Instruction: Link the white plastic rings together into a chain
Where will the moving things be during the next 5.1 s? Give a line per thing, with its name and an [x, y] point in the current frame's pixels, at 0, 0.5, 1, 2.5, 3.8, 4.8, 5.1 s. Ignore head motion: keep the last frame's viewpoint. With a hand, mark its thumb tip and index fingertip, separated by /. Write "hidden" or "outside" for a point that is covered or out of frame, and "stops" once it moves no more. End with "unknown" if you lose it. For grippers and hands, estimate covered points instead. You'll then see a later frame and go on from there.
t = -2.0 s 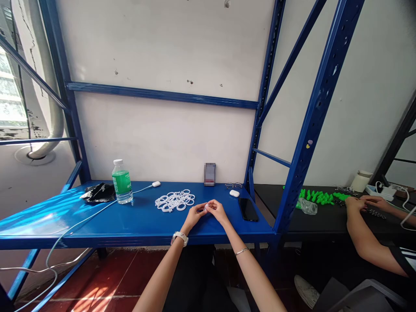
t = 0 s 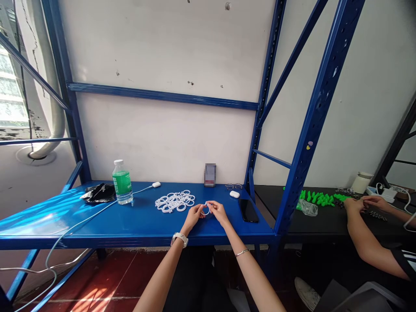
left hand: [205, 204]/[207, 208] [208, 206]/[208, 207] [209, 208]/[208, 204] [210, 212]/[207, 208] [207, 212]/[205, 204] stops

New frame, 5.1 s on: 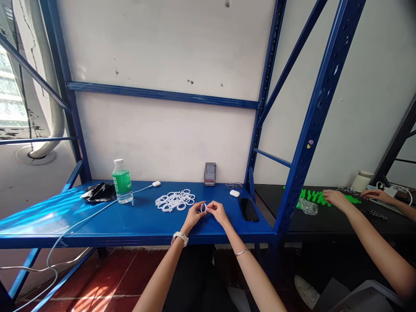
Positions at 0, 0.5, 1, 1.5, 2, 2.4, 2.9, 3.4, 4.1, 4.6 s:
left hand: [207, 211]/[206, 202] [207, 212]/[206, 203] [208, 211]/[206, 203] [210, 209]/[206, 207] [210, 210]/[208, 205] [209, 207]/[208, 206] [206, 203]/[203, 215] [205, 202]/[204, 215] [203, 201]/[206, 210] [204, 203]/[206, 208]

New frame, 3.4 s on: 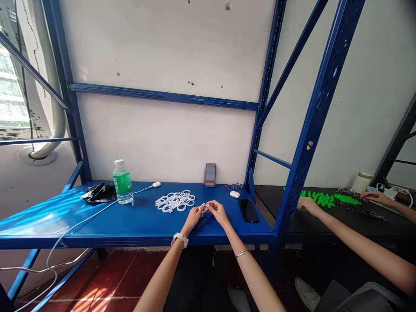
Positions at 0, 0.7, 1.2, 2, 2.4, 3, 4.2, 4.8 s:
left hand: [205, 203]/[204, 216] [203, 202]/[206, 211] [204, 204]/[206, 209] [206, 205]/[206, 210] [206, 205]/[206, 210] [209, 207]/[207, 207] [210, 210]/[207, 203] [208, 211]/[206, 202]

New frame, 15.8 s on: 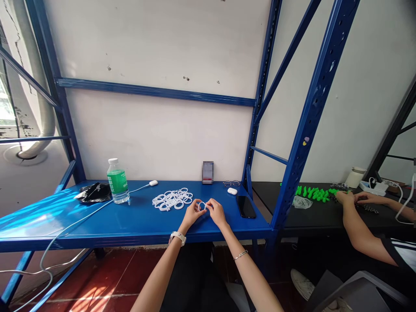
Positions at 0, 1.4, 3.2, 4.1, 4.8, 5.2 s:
white plastic ring: [202, 206] [202, 206] [211, 204] stops
right hand: [208, 204]/[207, 208] [207, 204]/[205, 207] [215, 203]/[215, 205] [196, 204]/[192, 198] [197, 200]/[197, 201] [198, 201]/[199, 202]

